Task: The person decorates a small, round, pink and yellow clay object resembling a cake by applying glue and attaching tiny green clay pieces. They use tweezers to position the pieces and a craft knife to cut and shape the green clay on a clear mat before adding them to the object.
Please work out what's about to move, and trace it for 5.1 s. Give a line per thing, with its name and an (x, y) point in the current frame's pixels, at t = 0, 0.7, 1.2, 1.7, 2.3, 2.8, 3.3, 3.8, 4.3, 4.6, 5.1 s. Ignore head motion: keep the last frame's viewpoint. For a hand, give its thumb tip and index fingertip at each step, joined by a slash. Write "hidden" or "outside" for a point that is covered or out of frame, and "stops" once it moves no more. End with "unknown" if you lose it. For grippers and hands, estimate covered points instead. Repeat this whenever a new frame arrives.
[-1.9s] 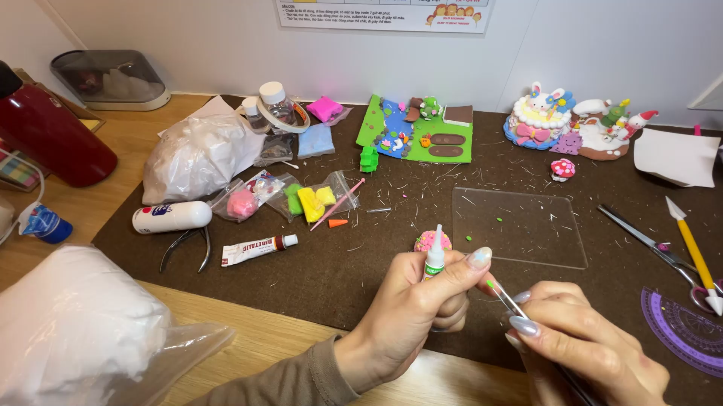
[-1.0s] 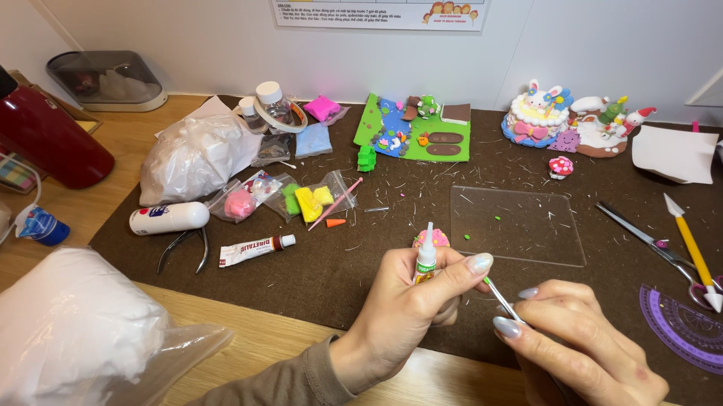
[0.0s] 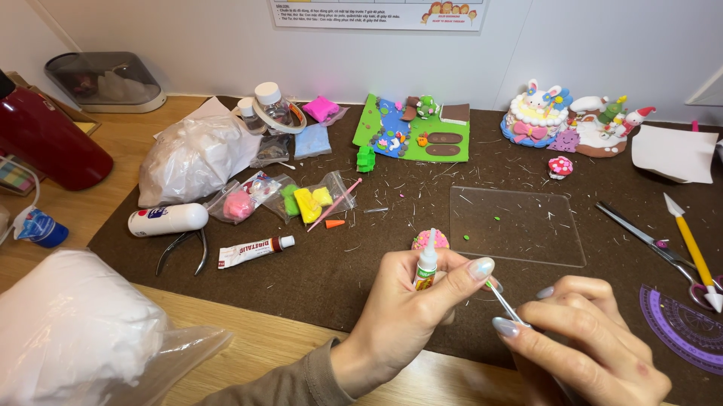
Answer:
small glue bottle with nozzle: (427, 265) (421, 266) (396, 252) (399, 268) (402, 277) (405, 282) (408, 283) (413, 285) (493, 317) (545, 349) (571, 368)
metal tweezers: (535, 342) (553, 342) (591, 296) (608, 361) (617, 378) (620, 380) (622, 378) (633, 378) (722, 351) outside outside
tiny green clay leaf: (488, 283) (485, 272) (464, 247) (482, 263) (489, 277) (492, 280) (496, 282) (503, 283) (606, 308) (632, 319) (686, 336)
left hand: (485, 267)/(493, 287) (483, 260)/(489, 277) (452, 234)/(470, 252) (467, 248)/(483, 266) (474, 262)/(491, 280) (482, 266)/(493, 280) (484, 268)/(502, 282) (489, 273)/(502, 289) (474, 286)/(513, 347) (523, 332)/(543, 364) (559, 391)/(555, 380)
right hand: (511, 343)/(507, 328) (530, 339)/(544, 332) (548, 281)/(533, 260) (549, 308)/(555, 319) (550, 317)/(559, 323) (551, 316)/(557, 324) (559, 320)/(566, 325) (564, 320)/(573, 329) (686, 328)/(673, 365) (717, 334)/(717, 386) outside

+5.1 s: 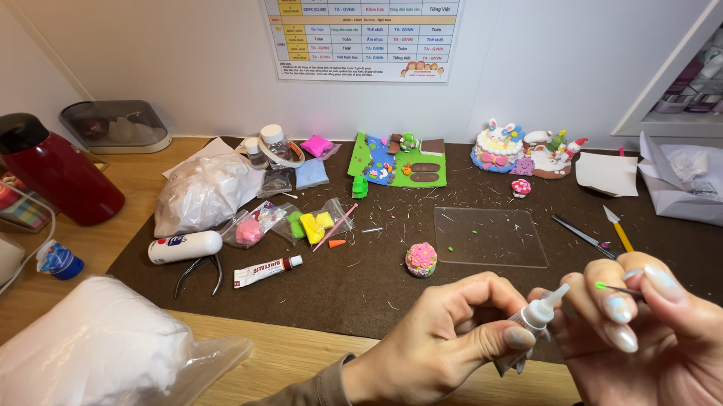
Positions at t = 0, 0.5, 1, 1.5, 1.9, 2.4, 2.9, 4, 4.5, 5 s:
small glue bottle with nozzle: (533, 319) (533, 319) (535, 320) (534, 317) (397, 210) (388, 235) (402, 241) (399, 237) (398, 234) (402, 241)
metal tweezers: (678, 307) (669, 302) (667, 302) (670, 302) (587, 242) (505, 229) (511, 244) (510, 248) (505, 239) (503, 257)
tiny green clay leaf: (600, 285) (580, 288) (576, 289) (588, 286) (507, 241) (444, 232) (448, 245) (446, 245) (443, 243) (435, 263)
left hand: (526, 334)/(524, 331) (527, 334)/(518, 334) (528, 335)/(519, 335) (526, 333)/(519, 334) (396, 225)/(397, 225) (439, 282)/(397, 241) (429, 278)/(407, 245) (432, 287)/(407, 240) (429, 278)/(408, 239) (424, 275)/(412, 243)
right hand: (652, 289)/(634, 302) (634, 287)/(634, 316) (630, 288)/(631, 319) (636, 292)/(632, 322) (545, 235)/(560, 263) (468, 226)/(475, 234) (473, 238)/(477, 243) (471, 240)/(475, 245) (470, 240)/(471, 239) (458, 253)/(469, 266)

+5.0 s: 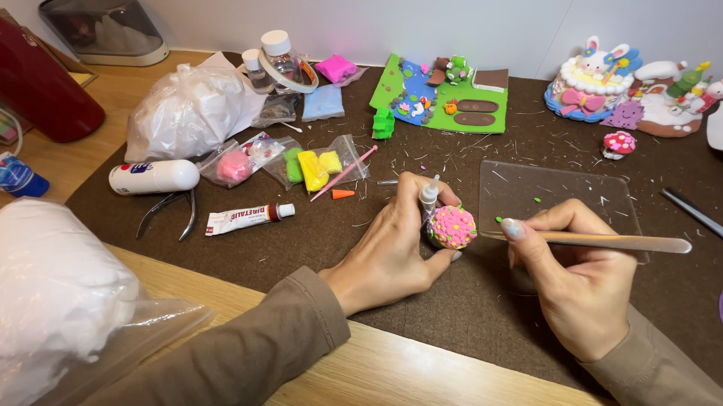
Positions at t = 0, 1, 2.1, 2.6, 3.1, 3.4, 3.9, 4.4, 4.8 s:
small glue bottle with nozzle: (429, 197) (435, 205) (433, 202) (437, 211) (438, 216) (437, 218) (440, 221) stops
metal tweezers: (587, 239) (595, 228) (590, 235) (604, 249) (603, 263) (604, 263) (597, 264) stops
tiny green clay leaf: (473, 233) (483, 225) (490, 226) (497, 228) (489, 236) (490, 235) (486, 237) stops
left hand: (454, 248)/(444, 202) (453, 249)/(444, 203) (457, 249)/(441, 200) (458, 249)/(441, 208) (457, 248)/(438, 218) (457, 251)/(444, 219) stops
right hand: (512, 223)/(526, 245) (529, 207)/(540, 245) (540, 227)/(534, 231) (541, 234)/(543, 238) (530, 242)/(537, 247) (531, 240)/(540, 243) (521, 245)/(530, 246) (519, 248)/(529, 246) (517, 249)/(527, 248)

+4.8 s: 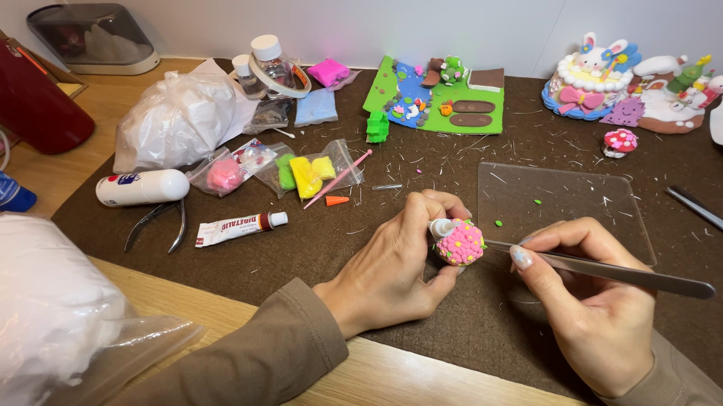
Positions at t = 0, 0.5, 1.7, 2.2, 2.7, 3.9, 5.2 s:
small glue bottle with nozzle: (439, 229) (441, 229) (441, 215) stops
metal tweezers: (599, 268) (596, 268) (588, 235) stops
left hand: (455, 266)/(442, 230) (456, 266)/(442, 231) (460, 267)/(450, 215) (459, 265)/(453, 215) stops
right hand: (518, 254)/(528, 252) (516, 254)/(525, 252) (526, 237)/(526, 230) (526, 239)/(528, 230) stops

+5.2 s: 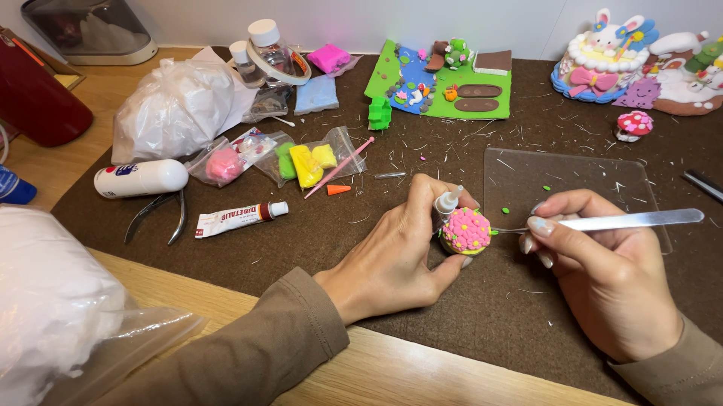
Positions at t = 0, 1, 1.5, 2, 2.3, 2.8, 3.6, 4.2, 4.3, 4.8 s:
small glue bottle with nozzle: (445, 204) (444, 206) (445, 206) (446, 207) (448, 206) (449, 205) (467, 253) (461, 246) (456, 234) (457, 231)
metal tweezers: (601, 222) (613, 237) (612, 244) (610, 250) (609, 249) (607, 240) (604, 237) (615, 237) (612, 237) (607, 238)
round pink and yellow clay cake: (464, 231) (465, 231) (467, 232) (467, 234) (467, 234) (465, 234) (480, 242) (475, 235) stops
left hand: (462, 258)/(461, 203) (459, 257)/(464, 201) (461, 259)/(462, 207) (462, 258)/(461, 203) (462, 259)/(463, 206) (467, 264)/(462, 203) (479, 262)/(467, 245) (478, 258)/(467, 236) (488, 256)/(461, 228) (479, 254)/(461, 229)
right hand: (537, 228)/(540, 217) (535, 233)/(545, 223) (529, 236)/(541, 226) (528, 238)/(539, 228) (526, 238)/(536, 227) (525, 237)/(535, 224) (525, 234)/(533, 225) (537, 230)/(544, 222) (534, 232)/(544, 222) (528, 236)/(537, 223)

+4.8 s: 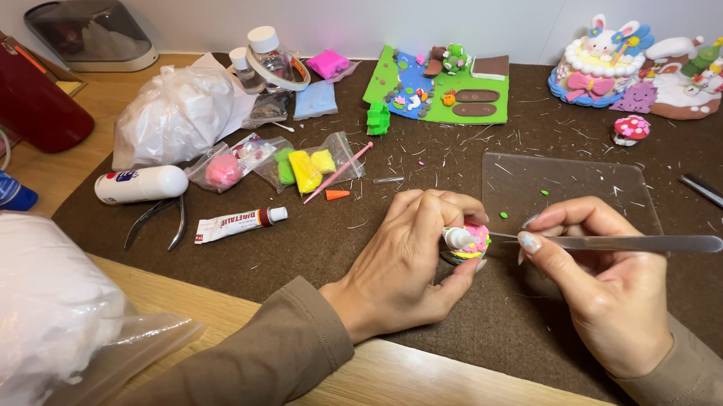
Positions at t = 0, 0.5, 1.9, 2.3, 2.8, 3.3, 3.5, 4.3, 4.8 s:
small glue bottle with nozzle: (454, 237) (455, 238) (455, 236) (455, 237) (456, 236) (457, 237) (457, 238) (426, 186) (429, 191)
metal tweezers: (604, 242) (604, 242) (604, 241) (603, 241) (604, 240) (602, 239) (606, 236) (619, 230) (589, 297)
round pink and yellow clay cake: (470, 241) (471, 242) (471, 242) (471, 242) (472, 242) (472, 243) (471, 242) (467, 230) (463, 225)
left hand: (477, 260)/(458, 235) (475, 257)/(458, 235) (474, 256)/(456, 237) (473, 255)/(455, 236) (473, 255)/(455, 236) (473, 255)/(458, 236) (473, 255)/(456, 236) (466, 261)/(436, 199) (460, 254)/(435, 200)
right hand: (526, 240)/(535, 228) (526, 240)/(535, 228) (526, 238)/(535, 226) (524, 241)/(534, 226) (527, 239)/(536, 226) (525, 239)/(534, 227) (530, 235)/(539, 223) (549, 218)/(563, 204) (564, 251)/(539, 247)

